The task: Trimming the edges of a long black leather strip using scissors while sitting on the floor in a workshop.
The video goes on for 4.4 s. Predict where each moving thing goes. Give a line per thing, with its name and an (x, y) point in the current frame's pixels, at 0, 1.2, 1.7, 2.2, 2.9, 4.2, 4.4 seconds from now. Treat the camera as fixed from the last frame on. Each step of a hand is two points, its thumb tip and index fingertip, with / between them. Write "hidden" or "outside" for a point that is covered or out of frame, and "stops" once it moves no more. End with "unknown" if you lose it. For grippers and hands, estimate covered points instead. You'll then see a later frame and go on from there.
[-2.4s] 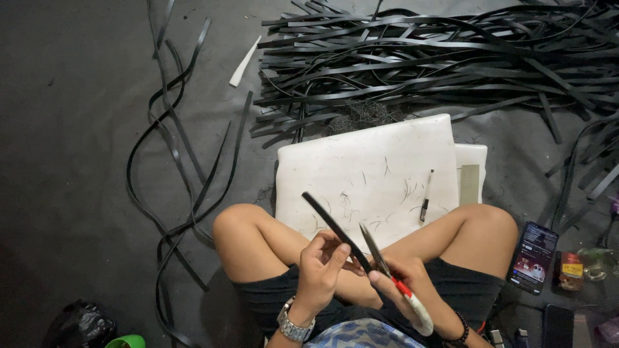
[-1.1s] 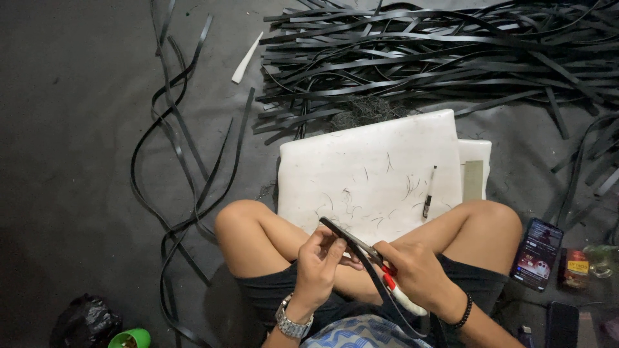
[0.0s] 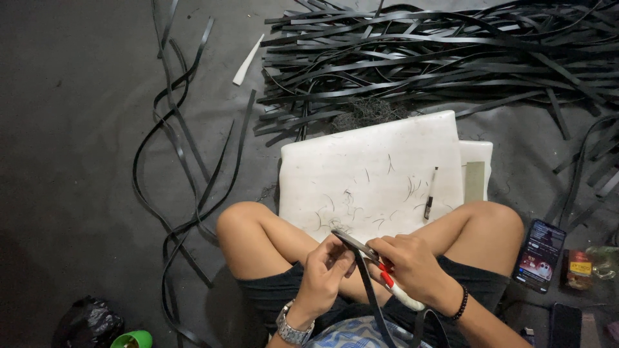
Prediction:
red and white handled scissors: (380, 266) (397, 269) (395, 265) (412, 260) (382, 149) (386, 257) (386, 258)
long black leather strip: (366, 278) (359, 247) (358, 242) (371, 242) (362, 181) (306, 161) (306, 165)
left hand: (351, 255)/(354, 253) (319, 217)/(323, 204) (305, 207)/(309, 195) (295, 206)/(295, 198) (311, 290)/(321, 263) (357, 247)/(352, 235) (353, 245)/(353, 236)
right hand: (374, 269)/(371, 253) (381, 265)/(375, 267) (384, 258)/(374, 264) (402, 253)/(395, 261) (388, 140)/(373, 133) (366, 250)/(363, 247) (366, 254)/(366, 251)

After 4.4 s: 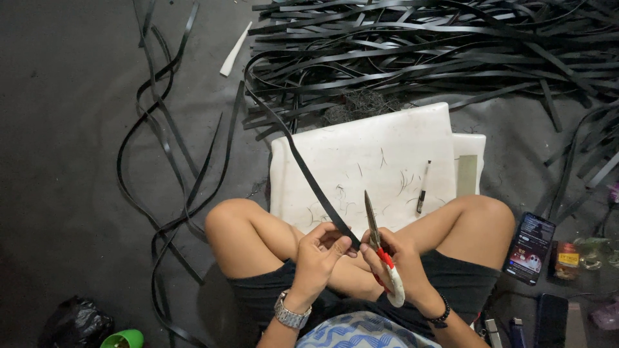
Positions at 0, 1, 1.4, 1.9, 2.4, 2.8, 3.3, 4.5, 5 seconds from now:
red and white handled scissors: (382, 253) (381, 276) (382, 275) (381, 274) (379, 273) (391, 267) (382, 273) (377, 279) (376, 279)
long black leather strip: (299, 159) (287, 174) (289, 174) (297, 180) (304, 181) (303, 185) (296, 188) (303, 193) (297, 192)
left hand: (349, 241)/(348, 232) (338, 241)/(323, 221) (339, 242)/(323, 219) (343, 248)/(330, 227) (349, 254)/(336, 234) (350, 258)/(337, 235) (323, 236)/(322, 227) (334, 248)/(328, 240) (330, 245)/(328, 238)
right hand: (362, 250)/(361, 247) (368, 274)/(369, 262) (374, 277)/(374, 272) (373, 275)/(373, 275) (369, 277)/(369, 267) (370, 263)/(366, 260) (364, 268)/(370, 267) (366, 278)/(374, 277) (367, 281)/(371, 274)

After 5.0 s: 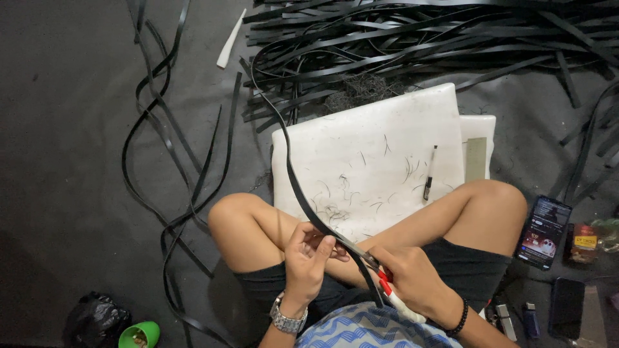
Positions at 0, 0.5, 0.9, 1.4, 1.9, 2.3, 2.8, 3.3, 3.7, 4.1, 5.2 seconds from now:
red and white handled scissors: (380, 273) (380, 273) (379, 272) (392, 269) (398, 268) (382, 273) (380, 272) (379, 267) (388, 276) (389, 272) (390, 260)
long black leather strip: (295, 186) (298, 188) (303, 190) (308, 195) (296, 195) (302, 197) (303, 200) (310, 202) (313, 203) (296, 202) (309, 206)
left hand: (331, 239)/(329, 232) (334, 242)/(331, 233) (338, 245)/(333, 237) (342, 247)/(338, 238) (316, 226)/(315, 218) (333, 235)/(324, 232) (333, 239)/(326, 236) (339, 243)/(331, 240) (326, 230)/(326, 225) (321, 230)/(315, 227) (333, 238)/(327, 235)
right hand: (370, 274)/(374, 267) (368, 276)/(372, 265) (367, 274)/(373, 262) (370, 264)/(373, 269) (378, 262)/(381, 270) (371, 276)/(371, 261) (373, 270)/(375, 262) (370, 266)/(376, 262) (370, 274)/(377, 278) (378, 276)/(376, 261) (368, 255)/(367, 255)

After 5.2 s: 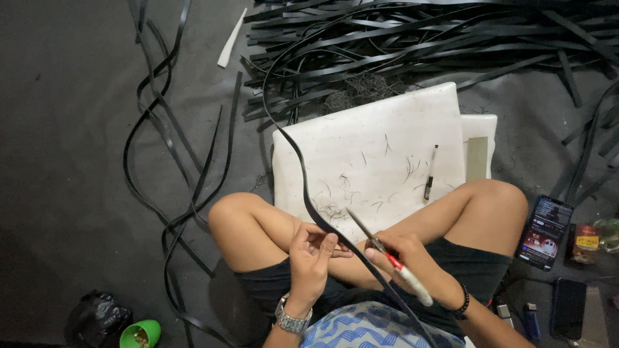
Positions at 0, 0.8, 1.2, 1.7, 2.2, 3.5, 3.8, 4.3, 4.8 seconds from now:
red and white handled scissors: (391, 259) (381, 265) (384, 267) (383, 262) (393, 274) (376, 267) (392, 261) (399, 266) (376, 269)
left hand: (333, 237)/(328, 235) (333, 232)/(327, 228) (333, 235)/(328, 233) (332, 235)/(327, 231) (318, 225)/(319, 219) (335, 240)/(332, 239) (333, 239)/(330, 237) (310, 221)/(311, 212) (327, 230)/(325, 225)
right hand: (369, 255)/(368, 255) (362, 270)/(366, 245) (377, 265)/(377, 256) (371, 262)/(372, 255) (376, 274)/(383, 278) (365, 266)/(369, 260) (367, 255)/(370, 263) (375, 263)/(381, 274) (364, 267)/(370, 259)

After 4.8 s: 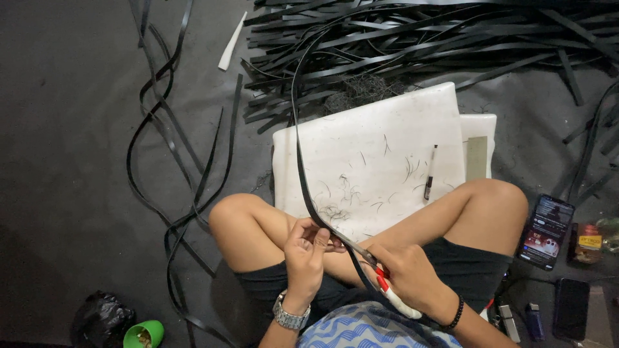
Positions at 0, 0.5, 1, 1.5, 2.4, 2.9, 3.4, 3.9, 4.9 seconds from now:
red and white handled scissors: (377, 270) (377, 268) (377, 271) (378, 271) (377, 270) (392, 270) (395, 269) (378, 269) (380, 268)
long black leather strip: (313, 213) (321, 217) (317, 216) (321, 220) (320, 221) (324, 222) (310, 218) (314, 220) (325, 221)
left hand: (328, 231)/(326, 226) (336, 238)/(335, 232) (328, 234)/(327, 230) (332, 238)/(330, 234) (338, 242)/(331, 244) (338, 242)/(334, 241) (314, 227)/(316, 219) (325, 233)/(324, 229) (337, 238)/(336, 232)
right hand: (365, 268)/(371, 260) (367, 267)/(371, 258) (367, 272)/(372, 260) (368, 269)/(378, 267) (364, 271)/(368, 256) (368, 263)/(370, 268) (380, 268)/(381, 259) (370, 269)/(377, 262) (372, 268)/(380, 261)

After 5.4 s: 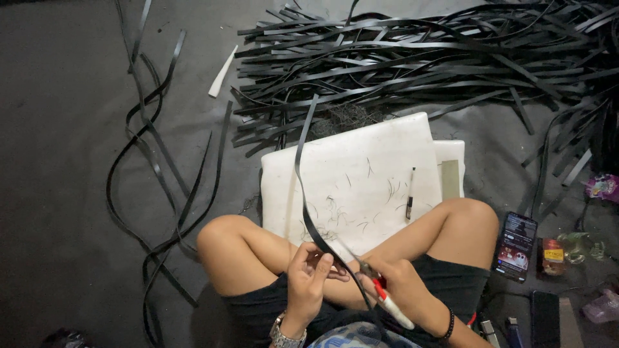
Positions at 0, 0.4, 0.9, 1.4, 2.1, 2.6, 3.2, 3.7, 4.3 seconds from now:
red and white handled scissors: (375, 283) (374, 293) (368, 288) (368, 287) (375, 289) (377, 288) (367, 287) (376, 287) (390, 289)
long black leather strip: (320, 243) (319, 240) (311, 243) (315, 246) (329, 253) (313, 245) (319, 247) (325, 251) (316, 249)
left hand: (329, 256)/(328, 255) (320, 248)/(323, 240) (318, 252)/(313, 252) (324, 257)/(319, 256) (330, 261)/(329, 259) (316, 249)/(316, 246) (329, 258)/(329, 256) (333, 261)/(332, 261) (308, 250)/(313, 243)
right hand: (362, 282)/(364, 275) (359, 289)/(359, 286) (358, 290)/(359, 270) (360, 291)/(366, 279) (360, 288)/(359, 285) (361, 287)/(366, 279) (363, 287)/(365, 277) (361, 285)/(365, 283) (368, 287)/(371, 299)

